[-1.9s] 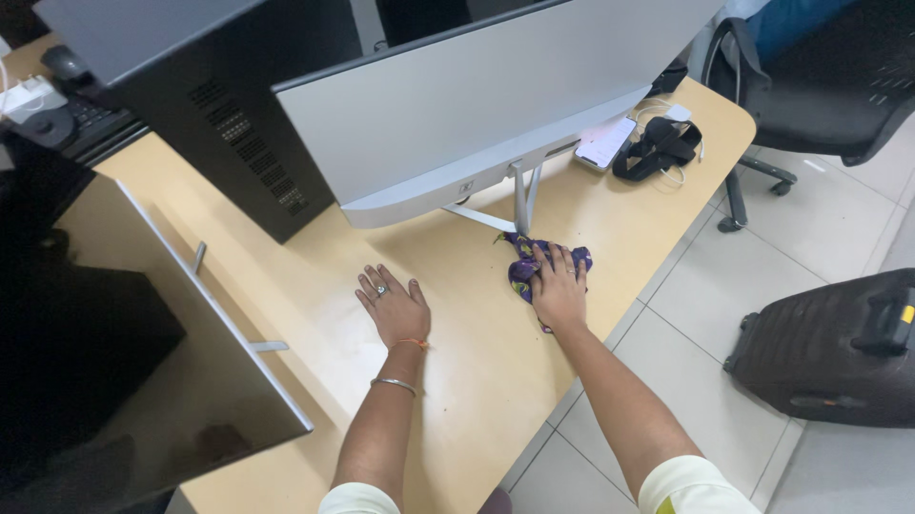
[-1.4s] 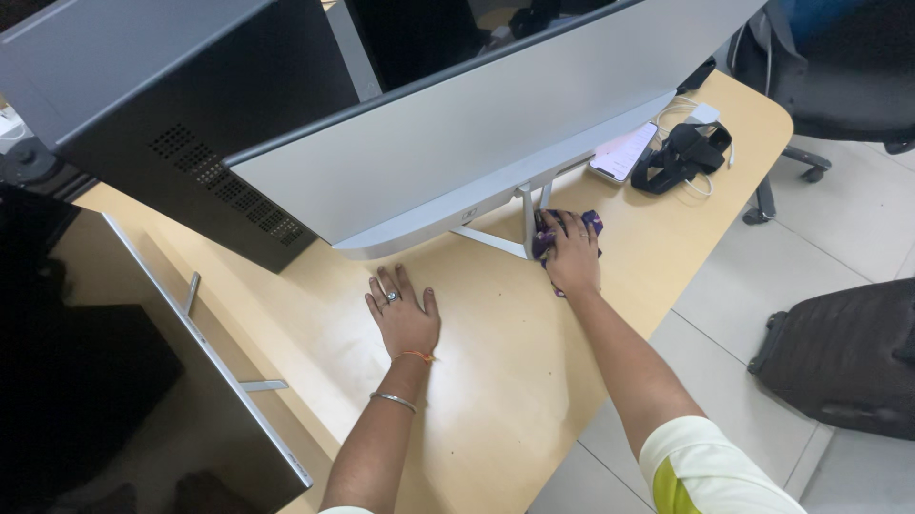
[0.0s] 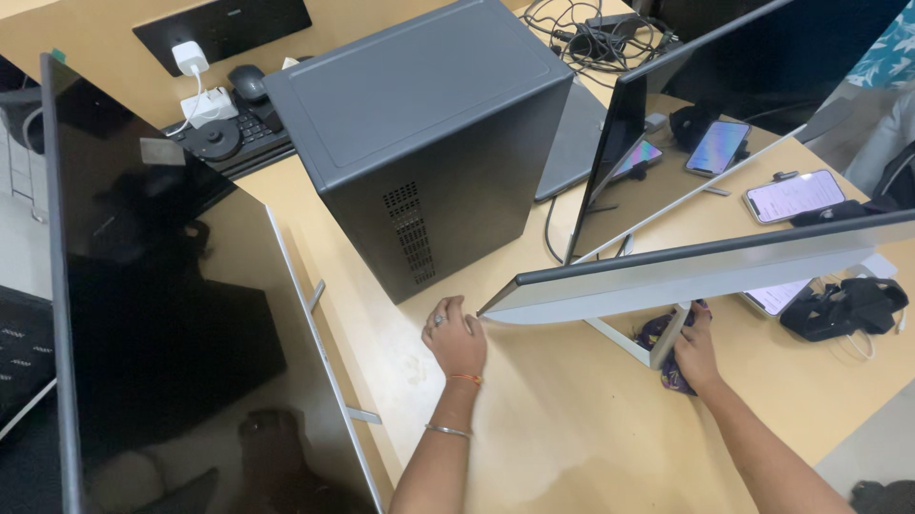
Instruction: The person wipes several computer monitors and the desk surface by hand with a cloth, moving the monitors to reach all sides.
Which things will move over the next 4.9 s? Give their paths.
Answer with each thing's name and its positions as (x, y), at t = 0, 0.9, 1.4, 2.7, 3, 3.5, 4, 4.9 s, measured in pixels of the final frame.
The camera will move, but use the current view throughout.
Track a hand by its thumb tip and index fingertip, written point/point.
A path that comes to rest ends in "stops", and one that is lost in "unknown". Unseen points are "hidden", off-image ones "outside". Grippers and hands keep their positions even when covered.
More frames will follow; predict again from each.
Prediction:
purple patterned cloth: (669, 343) (676, 382) hidden (800, 306) (521, 377) (611, 359) (715, 338) hidden
silver-backed monitor with V-shaped stand: (693, 278) (725, 343) (705, 331) (706, 334) (709, 323) (685, 346) (676, 339) (700, 342)
left hand: (471, 318)/(464, 299) (547, 458)/(591, 366) (561, 402)/(579, 350) (511, 416)/(572, 354) (534, 378)/(548, 361) (525, 431)/(580, 364) (533, 421)/(578, 360) (509, 431)/(568, 359)
right hand: (669, 328)/(660, 325) (709, 348)/(709, 343) unknown

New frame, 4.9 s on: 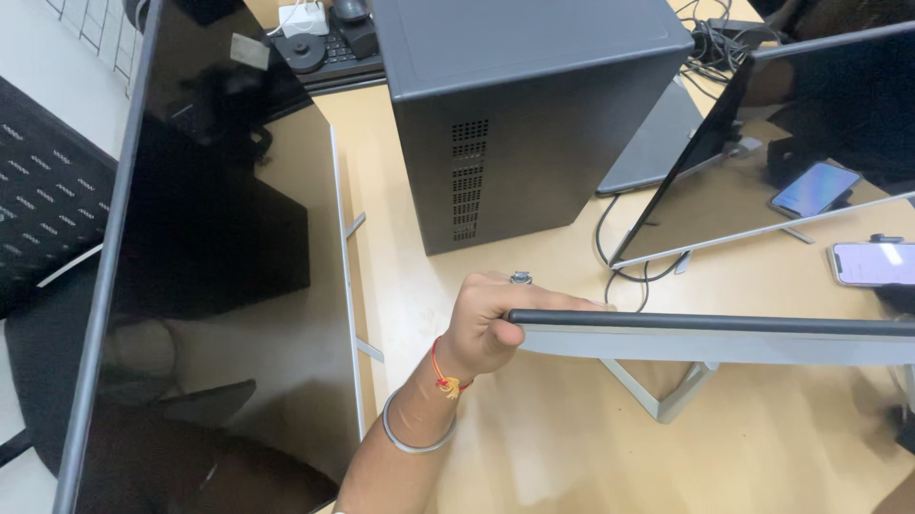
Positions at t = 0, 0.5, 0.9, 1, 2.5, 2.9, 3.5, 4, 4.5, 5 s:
purple patterned cloth: hidden hidden hidden outside hidden (865, 325) (528, 337) (629, 346) (874, 346) (788, 334)
silver-backed monitor with V-shaped stand: (722, 337) (737, 339) (739, 337) (737, 338) (820, 357) (797, 334) (803, 347) (781, 348) (895, 392) (828, 337)
left hand: (509, 340)/(583, 309) (515, 345)/(586, 313) (517, 339)/(583, 309) (514, 336)/(581, 307) (511, 332)/(567, 300) (505, 314)/(558, 286) (507, 328)/(565, 298) (481, 338)/(544, 300) (754, 388)/(795, 363) outside/(798, 327)

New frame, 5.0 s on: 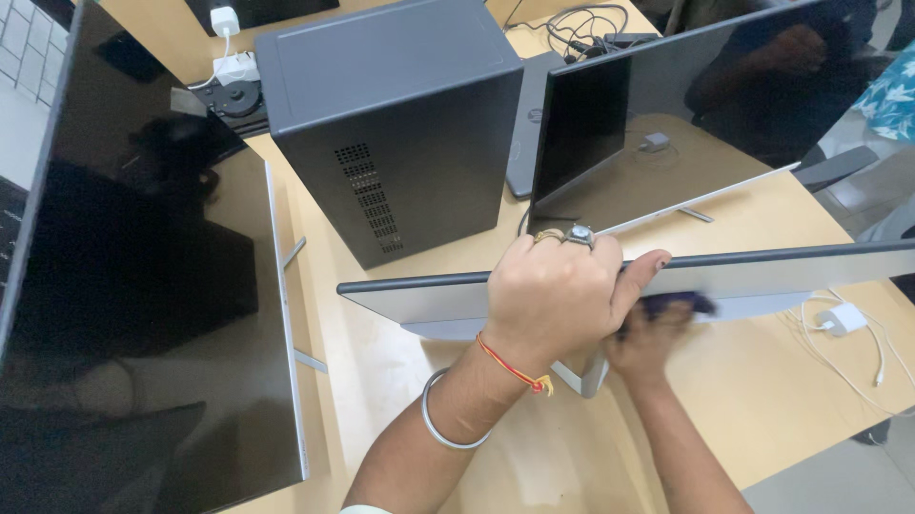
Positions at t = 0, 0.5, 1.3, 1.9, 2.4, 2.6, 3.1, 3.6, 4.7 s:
purple patterned cloth: (669, 307) (702, 273) (902, 249) (631, 303) (426, 317) (426, 321) (685, 295) (502, 318) (587, 346)
silver-backed monitor with V-shaped stand: (622, 288) (618, 281) (633, 268) (629, 265) (617, 266) (614, 264) (591, 269) stops
left hand: (666, 259)/(592, 281) (638, 233)/(589, 264) (619, 212)/(577, 253) (617, 208)/(577, 251) (624, 209)/(575, 246) (616, 209)/(568, 248) (527, 278)/(513, 272) (393, 315)/(397, 284) (494, 329)/(468, 310)
right hand: (619, 311)/(665, 286) (619, 269)/(710, 272) (845, 242)/(892, 222) (600, 323)/(630, 289) (435, 345)/(431, 321) (455, 350)/(448, 326) (661, 314)/(684, 290) (487, 344)/(492, 326) (562, 350)/(579, 337)

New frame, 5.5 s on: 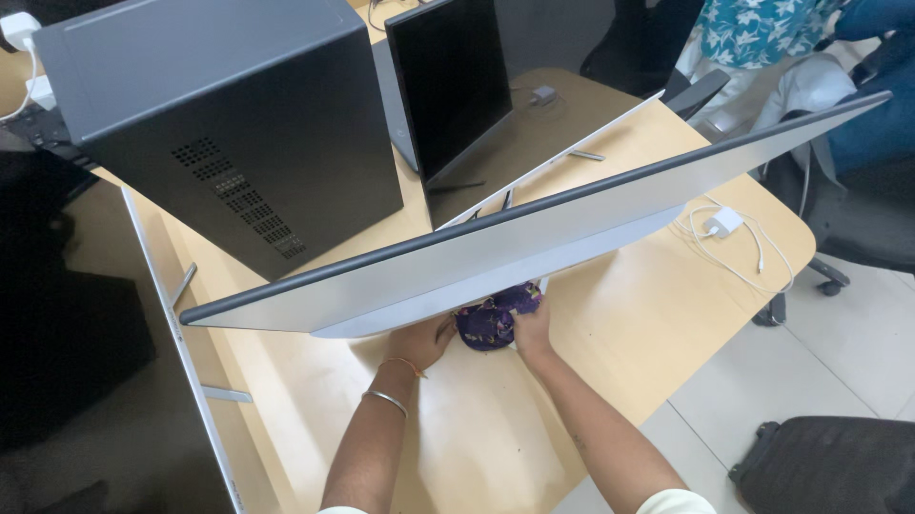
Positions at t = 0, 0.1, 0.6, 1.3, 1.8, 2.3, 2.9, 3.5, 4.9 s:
purple patterned cloth: (493, 318) (495, 311) (504, 313) (540, 312) (544, 296) (546, 295) (476, 338) (413, 241) (430, 266)
left hand: (455, 327)/(457, 303) (455, 321)/(453, 307) (451, 320)/(452, 309) (453, 317)/(453, 304) (450, 318)/(451, 312) (445, 314)/(440, 309) (431, 304)/(421, 297) (437, 300)/(420, 285) (433, 290)/(419, 264)
right hand: (509, 300)/(522, 289) (509, 301)/(513, 294) (511, 332)/(524, 312) (544, 322)/(552, 299) (537, 263)/(541, 250) (544, 281)/(553, 261) (476, 384)/(485, 330) (407, 305)/(415, 290) (430, 291)/(436, 275)

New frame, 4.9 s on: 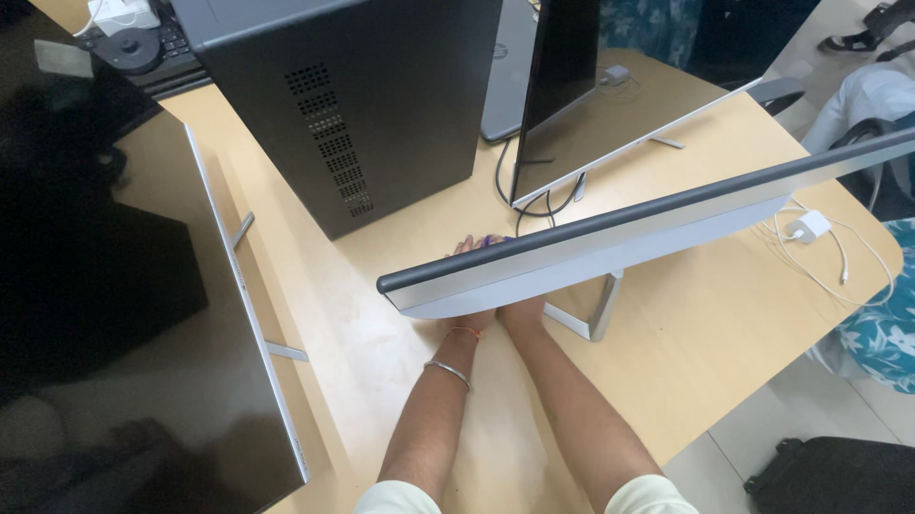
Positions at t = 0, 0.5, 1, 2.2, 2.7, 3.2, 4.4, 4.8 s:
purple patterned cloth: (495, 241) (555, 309) (520, 230) (613, 288) (640, 197) (661, 264) (713, 128) (802, 151)
silver-backed monitor with V-shaped stand: (615, 240) (615, 240) (615, 240) (615, 240) (615, 240) (615, 240) (697, 202) (703, 230)
left hand: (498, 267)/(485, 238) (501, 274)/(487, 245) (496, 268)/(476, 239) (485, 269)/(468, 245) (487, 273)/(475, 246) (473, 264)/(460, 244) (696, 95)/(641, 143) (725, 163)/(631, 211)
right hand: (492, 268)/(499, 252) (539, 343)/(562, 299) (464, 294)/(475, 275) (603, 314)/(597, 286) (603, 228)/(617, 200) (618, 272)/(626, 249) (647, 150)/(672, 112) (809, 151)/(812, 132)

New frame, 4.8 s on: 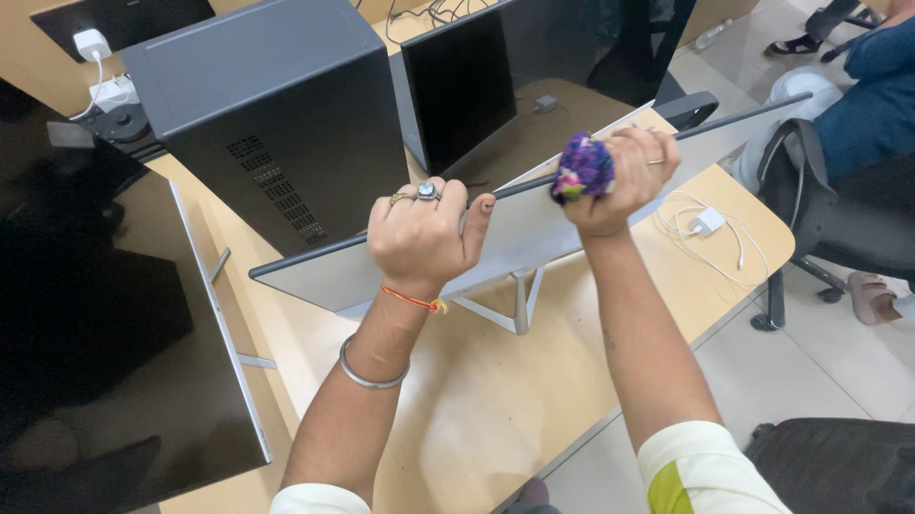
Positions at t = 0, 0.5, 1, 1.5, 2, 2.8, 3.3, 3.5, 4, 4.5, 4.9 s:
purple patterned cloth: (583, 168) (785, 117) (732, 158) (735, 221) (704, 345) (600, 485) (587, 467) (561, 490) (434, 424) (492, 350) (464, 380)
silver-backed monitor with V-shaped stand: (515, 228) (524, 228) (513, 232) (518, 251) (469, 309) (380, 359) (384, 358) (361, 368) (314, 385) (323, 433) outside
left hand: (486, 183)/(449, 219) (481, 184)/(459, 227) (451, 194)/(444, 227) (431, 218)/(415, 262) (334, 247)/(308, 287) (162, 236)/(221, 241) (279, 265)/(173, 229) (260, 263)/(163, 221) (208, 283)/(130, 219) (219, 314)/(139, 249) outside/(325, 509)
right hand: (580, 168)/(594, 154) (796, 118)/(801, 93) (725, 164)/(712, 147) (712, 198)/(713, 184) (698, 290)/(693, 268) (546, 430)/(525, 399) (524, 410)/(521, 413) (496, 466)/(495, 439) (403, 406)/(397, 395) (468, 379)/(466, 334) (474, 452)/(438, 425)

